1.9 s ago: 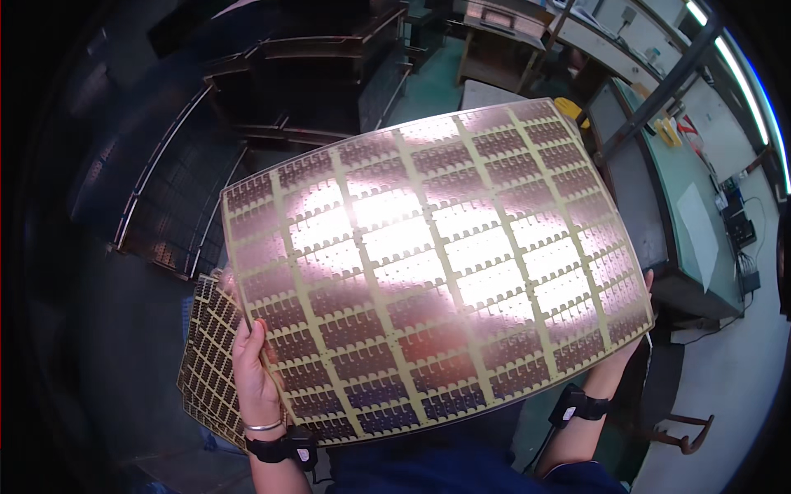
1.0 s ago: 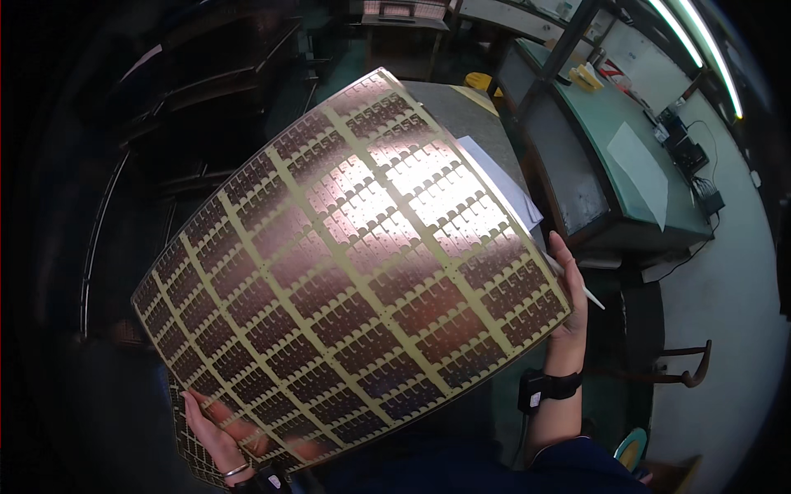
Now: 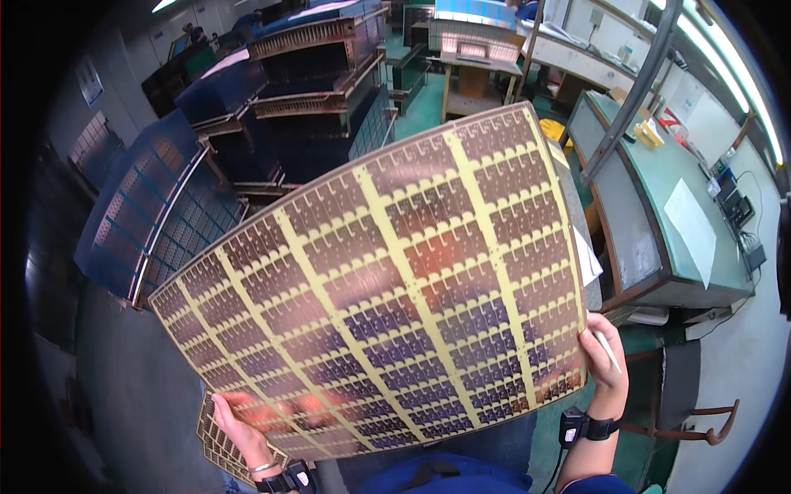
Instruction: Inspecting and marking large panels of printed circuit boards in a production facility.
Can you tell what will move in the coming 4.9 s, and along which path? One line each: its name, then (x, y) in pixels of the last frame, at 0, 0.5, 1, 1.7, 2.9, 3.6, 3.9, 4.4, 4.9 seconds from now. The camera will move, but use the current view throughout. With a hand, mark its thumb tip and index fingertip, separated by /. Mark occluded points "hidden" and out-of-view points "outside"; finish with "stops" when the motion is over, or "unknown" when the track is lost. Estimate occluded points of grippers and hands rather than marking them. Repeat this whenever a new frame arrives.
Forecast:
large copper circuit board panel: (389, 294) (376, 278) (352, 280) (421, 330) (416, 256) (379, 276) (363, 270) (408, 338) (369, 299)
thin white pen-like tool: (607, 350) (592, 335) (612, 325) hidden (605, 332) (628, 327) (623, 314) (606, 284) (585, 297)
left hand: (209, 394)/(230, 400) (205, 380)/(220, 384) (191, 386)/(187, 373) (267, 362)/(285, 333) (300, 373)/(292, 343) (253, 389)/(242, 367) (228, 383)/(226, 369) (227, 322)/(249, 310) (247, 364)/(261, 339)
right hand: (582, 332)/(575, 320) (574, 312)/(566, 308) (598, 296)/(595, 283) (609, 318)/(604, 305) (594, 302)/(585, 293) (616, 298)/(610, 280) (609, 293)/(607, 278) (598, 264)/(585, 247) (555, 269)/(541, 254)

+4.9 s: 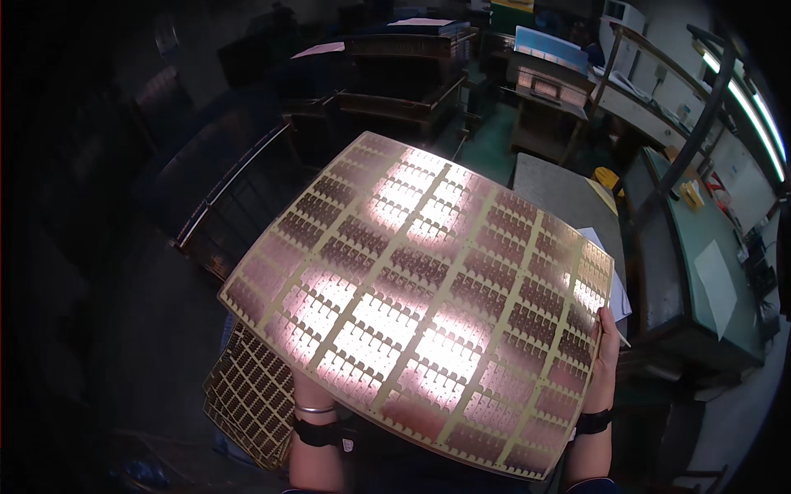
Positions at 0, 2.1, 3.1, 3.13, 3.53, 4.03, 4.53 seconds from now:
large copper circuit board panel: (439, 296) (422, 305) (280, 346) (277, 348) (293, 375) (296, 363) (296, 363)
thin white pen-like tool: (622, 338) hidden (527, 336) (533, 337) (607, 364) (565, 356) (561, 362)
left hand: (299, 328)/(321, 308) (286, 244)/(331, 232) (294, 428)/(293, 416) (290, 430)/(289, 419) (308, 449)/(313, 446) (444, 281)/(446, 276) (513, 295)/(499, 276)
right hand: (600, 308)/(589, 294) (587, 266)/(568, 255) (505, 329)/(492, 313) (511, 329)/(499, 313) (586, 357)/(575, 343) (556, 350)/(550, 333) (550, 363)/(544, 344)

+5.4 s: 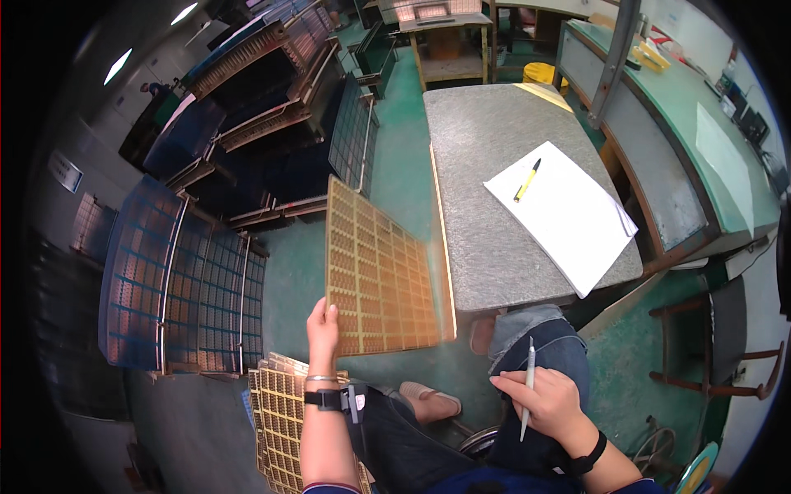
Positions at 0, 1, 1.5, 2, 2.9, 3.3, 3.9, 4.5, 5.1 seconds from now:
large copper circuit board panel: (381, 278) (446, 316) (458, 326) (472, 314) (449, 317) (474, 298) (486, 303) (476, 309) (501, 333)
thin white pen-like tool: (528, 389) (680, 349) (664, 344) (651, 336) (651, 351) (651, 358) (671, 371) (629, 402) (673, 378)
left hand: (335, 306)/(332, 294) (294, 467)/(290, 443) (302, 459)/(321, 440) (292, 460)/(324, 437) (308, 470)/(309, 440) (399, 452)/(390, 433) (366, 457)/(368, 448) (489, 477)/(477, 452) (464, 490)/(450, 477)
right hand: (518, 393)/(503, 377) (671, 327)/(660, 311) (660, 324)/(659, 314) (646, 318)/(645, 303) (644, 328)/(633, 331) (643, 337)/(633, 333) (656, 356)/(645, 349) (615, 400)/(600, 374) (677, 360)/(668, 342)

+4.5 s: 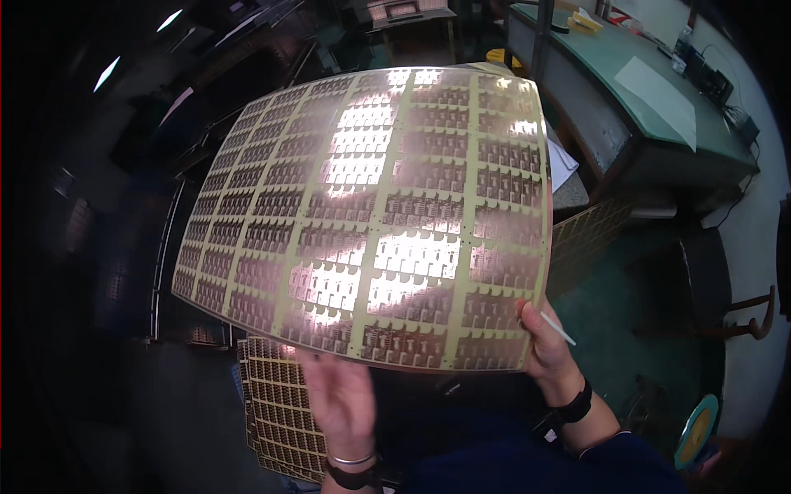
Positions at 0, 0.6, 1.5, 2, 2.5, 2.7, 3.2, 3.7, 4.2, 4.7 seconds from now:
large copper circuit board panel: (374, 220) (399, 295) (398, 289) (350, 208) (395, 265) (419, 261) (467, 244) (447, 224) (485, 283) (475, 285)
thin white pen-like tool: (555, 327) (633, 308) (590, 325) (521, 365) (640, 290) (661, 270) (657, 234) (641, 217) (634, 218) (628, 219)
left hand: (307, 366)/(303, 323) (309, 420)/(297, 395) (268, 393)/(275, 384) (294, 399)/(300, 373) (275, 397)/(276, 378) (285, 388)/(284, 373) (281, 381)/(287, 374) (264, 380)/(270, 367) (290, 348)/(280, 330) (327, 350)/(336, 320)
right hand: (523, 310)/(501, 278) (629, 270)/(605, 239) (570, 314)/(537, 279) (490, 360)/(474, 306) (630, 242)/(605, 216) (647, 229)/(640, 204) (646, 207)/(632, 187) (624, 204)/(606, 190) (615, 171)/(604, 163) (602, 207)/(583, 204)

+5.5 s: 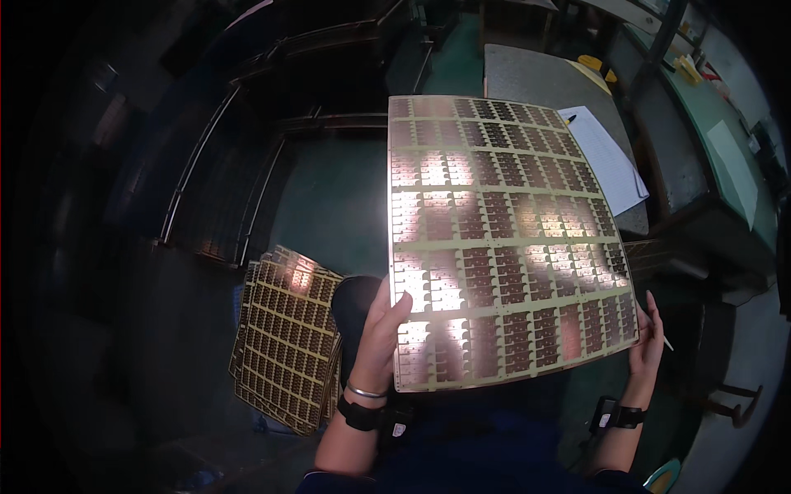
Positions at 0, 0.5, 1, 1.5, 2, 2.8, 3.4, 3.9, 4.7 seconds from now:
large copper circuit board panel: (501, 241) (496, 246) (509, 241) (527, 243) (524, 228) (548, 140) (516, 244) (542, 253) (553, 232)
thin white pen-like tool: (665, 340) (654, 312) (651, 320) (649, 325) (639, 316) (630, 306) (683, 307) (686, 302) (685, 285)
left hand: (410, 295)/(412, 267) (411, 297)/(415, 277) (392, 303)/(409, 306) (386, 298)/(401, 307) (368, 291)/(383, 304) (397, 281)/(406, 261) (325, 300)/(330, 292) (327, 306)/(329, 296) (314, 301)/(324, 301)
right hand: (656, 309)/(646, 291) (632, 288)/(620, 278) (640, 288)/(623, 272) (640, 293)/(622, 277) (626, 307)/(614, 290) (631, 278)/(614, 251) (685, 275)/(678, 257) (684, 268)/(672, 253) (673, 267)/(661, 260)

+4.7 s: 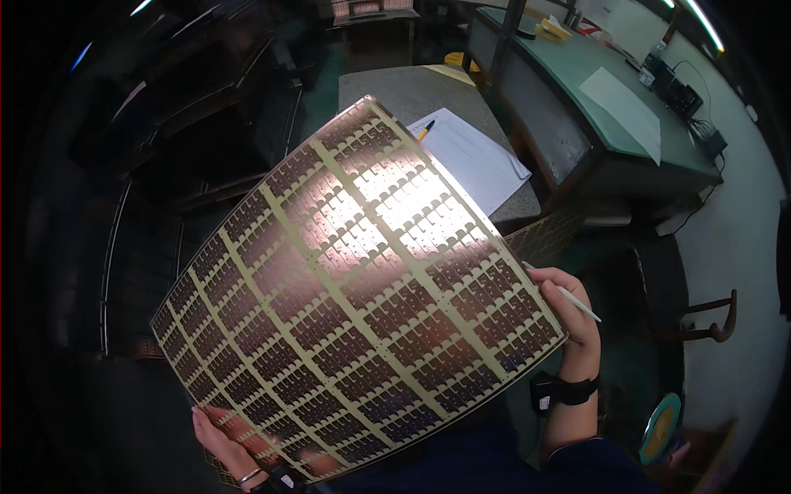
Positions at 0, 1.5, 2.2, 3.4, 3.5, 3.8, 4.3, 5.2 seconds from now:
large copper circuit board panel: (346, 296) (396, 310) (374, 285) (350, 256) (347, 256) (337, 257) (339, 270) (339, 261)
thin white pen-like tool: (572, 299) hidden (592, 280) (557, 297) (554, 297) (546, 296) (542, 296) (517, 298)
left hand: (190, 408)/(201, 402) (226, 346)/(244, 330) (263, 362)/(267, 336) (289, 378)/(275, 356) (287, 380)/(272, 358) (269, 384)/(258, 367) (266, 385)/(261, 368) (252, 372)/(268, 352)
right hand: (546, 281)/(527, 273) (594, 229)/(583, 222) (574, 250)/(557, 240) (544, 267)/(532, 258) (541, 269)/(529, 259) (524, 274)/(514, 259) (525, 269)/(511, 256) (489, 288)/(483, 260)

